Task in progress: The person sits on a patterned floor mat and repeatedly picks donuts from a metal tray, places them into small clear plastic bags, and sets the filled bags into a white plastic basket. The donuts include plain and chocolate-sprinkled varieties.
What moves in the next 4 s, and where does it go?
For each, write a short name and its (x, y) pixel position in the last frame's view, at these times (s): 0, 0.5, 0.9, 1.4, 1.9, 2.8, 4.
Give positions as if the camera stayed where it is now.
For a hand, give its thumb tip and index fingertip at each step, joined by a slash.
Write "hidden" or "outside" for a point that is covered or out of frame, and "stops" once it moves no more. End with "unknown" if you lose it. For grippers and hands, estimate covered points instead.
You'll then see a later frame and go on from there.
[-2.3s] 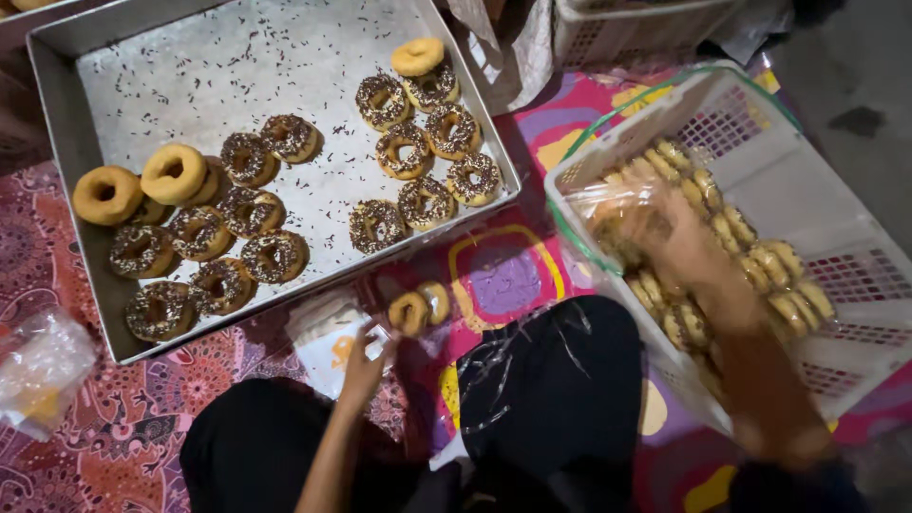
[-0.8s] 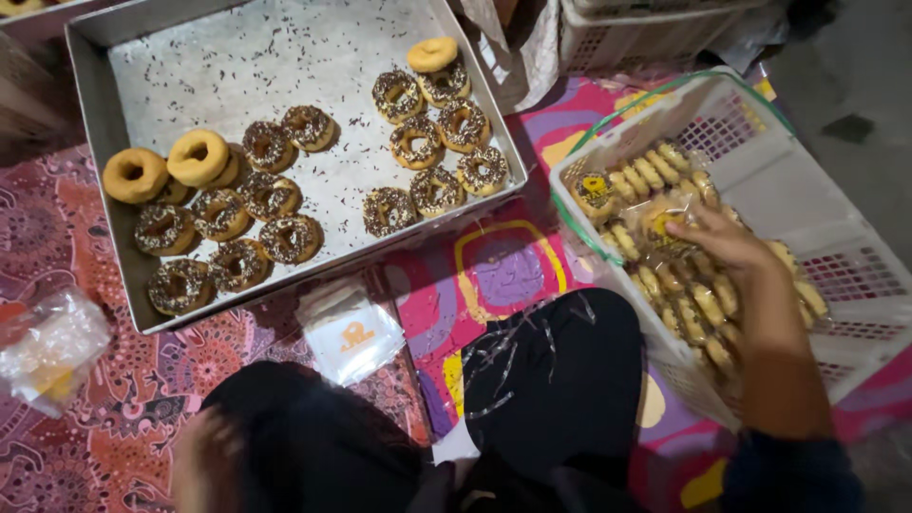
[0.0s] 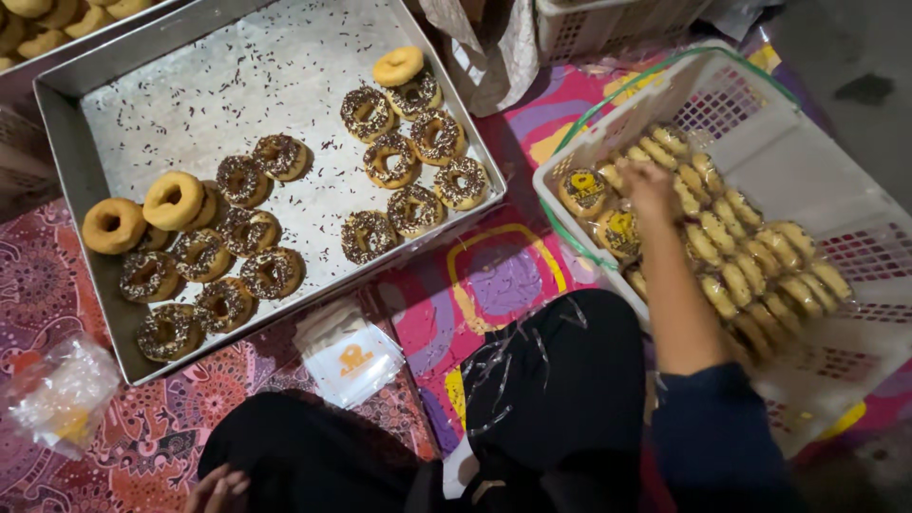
bagged donut with yellow label: (618, 232) (626, 230) (626, 243) (621, 240) (678, 213) (619, 235) (619, 235)
left hand: (223, 459)/(224, 441) (278, 440)/(274, 422) (296, 425)/(286, 413) (314, 425)/(304, 403) (315, 428)/(303, 406) (308, 446)/(303, 425) (337, 365)/(319, 336)
right hand: (622, 159)/(624, 162) (604, 260)/(612, 236) (683, 210)/(709, 178) (622, 260)/(636, 233) (688, 225)/(704, 199) (660, 214)/(654, 214) (367, 319)/(378, 309)

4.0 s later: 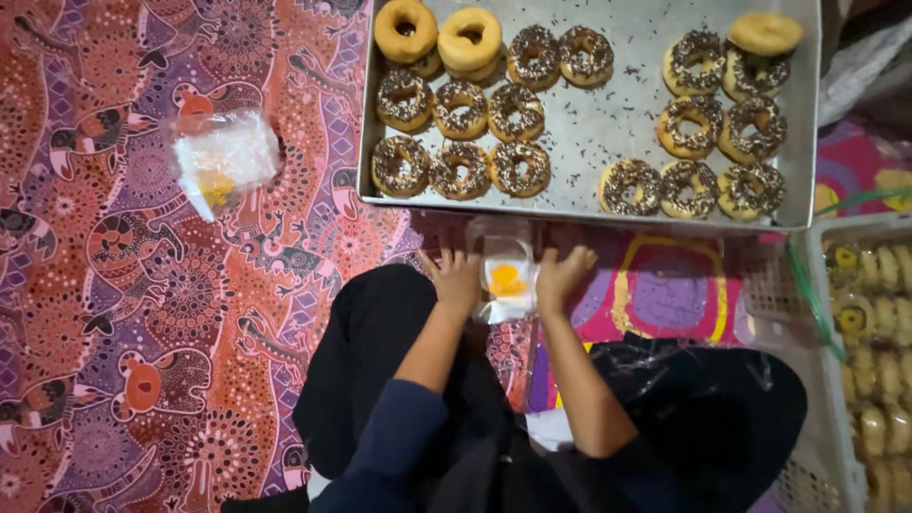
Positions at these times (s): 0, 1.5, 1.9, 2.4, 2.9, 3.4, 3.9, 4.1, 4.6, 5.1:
chocolate sprinkled donut: (516, 113) (554, 198) (558, 318) (587, 384) outside (459, 352) (476, 326) (569, 273) (582, 268) (582, 268)
clear bag with yellow logo: hidden (430, 244) (542, 308) (588, 385) outside (459, 355) (476, 329) (569, 274) (582, 268) (582, 268)
clear bag with yellow logo: hidden hidden hidden hidden hidden hidden hidden hidden (500, 280) (420, 272)
left hand: (481, 272)/(478, 237) (399, 233)/(425, 205) (551, 299)/(536, 266) (568, 384)/(567, 356) (597, 505)/(604, 499) (426, 380)/(429, 378) (449, 377)/(444, 351) (495, 286)/(483, 254) (483, 283)/(472, 247) (396, 248)/(423, 236)
right hand: (541, 249)/(555, 247) (534, 236)/(613, 119) (577, 359)/(668, 272) (618, 380)/(613, 365) (657, 408)/(670, 319) (500, 356)/(493, 346) (500, 332)/(507, 313) (580, 282)/(587, 272) (487, 227)/(482, 216) (550, 198)/(547, 122)

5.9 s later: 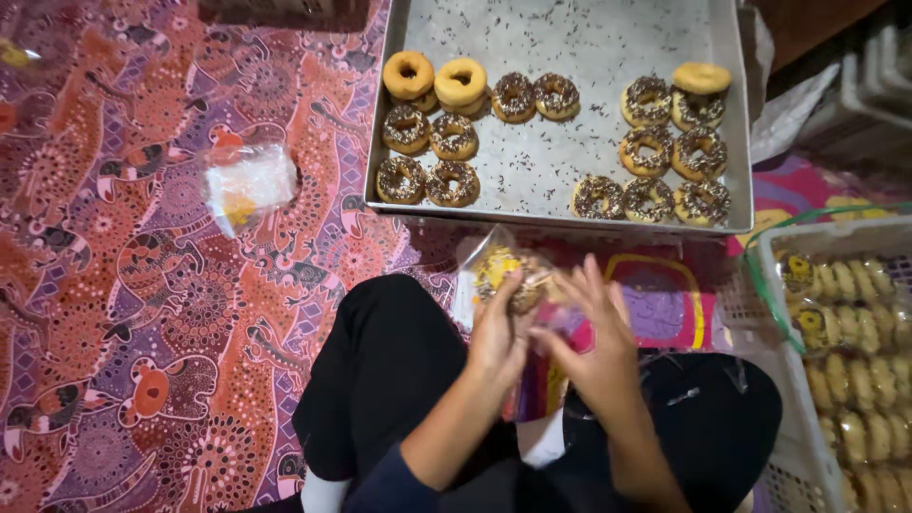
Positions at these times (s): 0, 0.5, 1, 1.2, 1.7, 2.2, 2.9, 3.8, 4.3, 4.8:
chocolate sprinkled donut: (513, 279) (562, 382) (569, 423) (552, 427) (494, 411) (406, 368) (569, 287) stops
chocolate sprinkled donut: (452, 184) (452, 184) (452, 184) (452, 184) (452, 184) (452, 184) (452, 184) (452, 184) (498, 268) (528, 290)
clear bag with yellow logo: (503, 272) (559, 374) (569, 419) (561, 416) (494, 403) (403, 366) (569, 287) stops
clear bag with yellow logo: hidden hidden hidden hidden hidden hidden (492, 297) (395, 262) (469, 250) (529, 292)
left hand: (519, 272)/(526, 262) (557, 363)/(570, 364) (567, 408)/(571, 402) (553, 425)/(564, 420) (456, 366)/(469, 366) (381, 382)/(384, 407) (482, 313)/(469, 262) (372, 251)/(393, 236) (448, 246)/(478, 229) (527, 301)/(501, 278)
right hand: (532, 331)/(593, 256) (586, 387)/(579, 359) (587, 411)/(591, 397) (653, 337)/(661, 316) (525, 359)/(509, 357) (435, 361)/(436, 362) (488, 282)/(492, 284) (468, 203)/(456, 149) (506, 309)/(562, 226) (569, 342)/(571, 311)

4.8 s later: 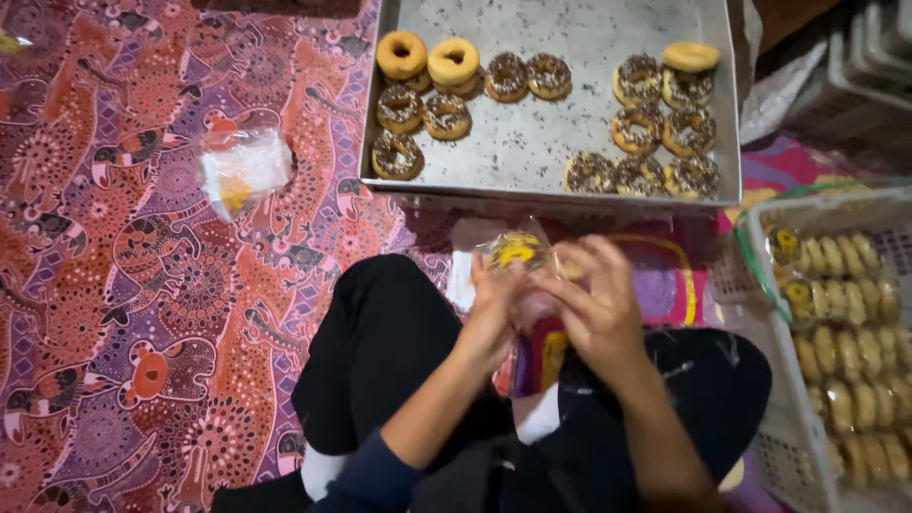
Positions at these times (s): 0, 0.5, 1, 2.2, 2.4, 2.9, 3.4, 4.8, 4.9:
chocolate sprinkled donut: (517, 256) (512, 335) (506, 417) (551, 253) stops
chocolate sprinkled donut: (446, 117) (446, 117) (446, 117) (446, 117) (446, 117) (446, 117) (454, 108) (558, 400) (542, 388)
clear bag with yellow logo: (517, 256) (575, 367) (506, 409) (551, 253) stops
clear bag with yellow logo: hidden hidden hidden hidden (481, 284) (460, 258) (410, 242) (557, 392) (576, 410)
left hand: (516, 268)/(491, 247) (555, 376)/(569, 360) (502, 339)/(510, 341) (502, 274)/(494, 262) (470, 293)/(455, 245) (438, 243)/(432, 236) (372, 217)/(395, 200) (565, 409)/(575, 406) (571, 441)/(580, 434)
right hand: (557, 303)/(558, 271) (587, 351)/(605, 348) (513, 372)/(506, 353) (561, 245)/(585, 239) (477, 252)/(479, 246) (450, 273)/(443, 234) (435, 131)/(475, 47) (675, 312)/(688, 275) (616, 379)/(612, 293)

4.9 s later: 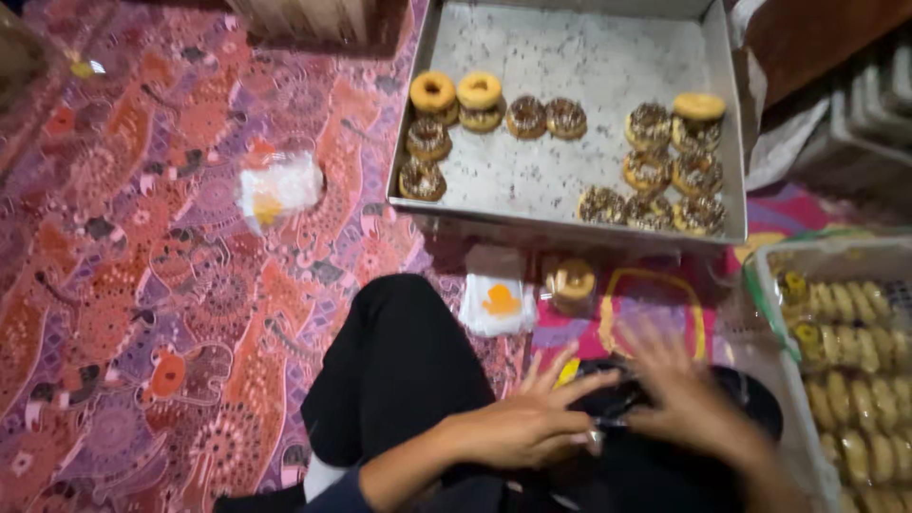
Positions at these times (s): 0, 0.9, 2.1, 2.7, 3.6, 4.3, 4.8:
chocolate sprinkled donut: hidden hidden (597, 279) outside (843, 439) stops
chocolate sprinkled donut: (554, 406) (468, 336) (834, 384) (827, 378) stops
chocolate sprinkled donut: (420, 180) (420, 180) (420, 180) (420, 180) (420, 180) (422, 174) (506, 260)
clear bag with yellow logo: hidden hidden (597, 279) outside (843, 439) stops
clear bag with yellow logo: (587, 432) (468, 336) (834, 385) (827, 378) stops
clear bag with yellow logo: hidden hidden hidden hidden (488, 303) (387, 246) (487, 244)
left hand: (579, 454)/(588, 448) (442, 351)/(440, 341) (600, 288)/(571, 272) (575, 306)/(595, 327) (471, 312)/(462, 274) (371, 232)/(383, 220) (461, 241)/(476, 225)
right hand: (629, 401)/(626, 313) (491, 345)/(492, 334) (840, 391)/(862, 377) outside (469, 286)/(479, 289) (427, 189)/(427, 136) (509, 286)/(570, 222)

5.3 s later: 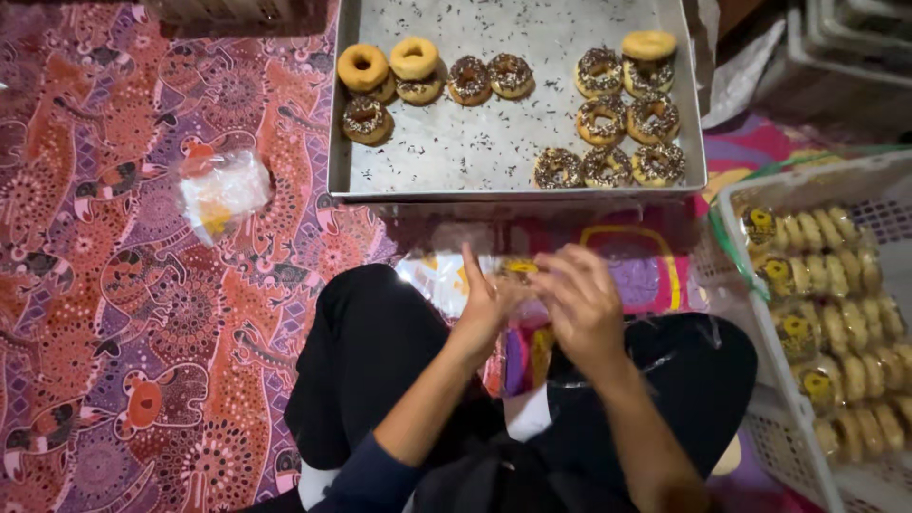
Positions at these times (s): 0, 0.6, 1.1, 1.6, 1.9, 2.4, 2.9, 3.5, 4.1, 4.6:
chocolate sprinkled donut: (516, 282) (526, 373) (473, 368) (444, 337) (555, 263) (552, 256) stops
chocolate sprinkled donut: (366, 120) (366, 120) (366, 120) (366, 120) (366, 120) (366, 120) (366, 120) (458, 175) (489, 253) (534, 364)
clear bag with yellow logo: (516, 279) (533, 363) (472, 358) (444, 337) (555, 263) (552, 256) stops
clear bag with yellow logo: hidden hidden hidden hidden hidden (472, 288) (417, 238) (377, 205) (484, 249) (531, 349)
left hand: (516, 282)/(473, 245) (517, 370)/(529, 364) (440, 334)/(446, 337) (414, 349)/(403, 330) (428, 255)/(416, 256) (469, 297)/(451, 247) (397, 238)/(428, 234) (354, 204)/(381, 185) (508, 264)/(507, 231) (512, 312)/(532, 305)
right hand: (545, 298)/(540, 281) (633, 309)/(639, 244) (505, 324)/(490, 320) (461, 337)/(467, 323) (548, 260)/(576, 248) (461, 256)/(464, 249) (421, 286)/(404, 251) (453, 192)/(464, 127) (531, 301)/(594, 237) (554, 318)/(551, 297)

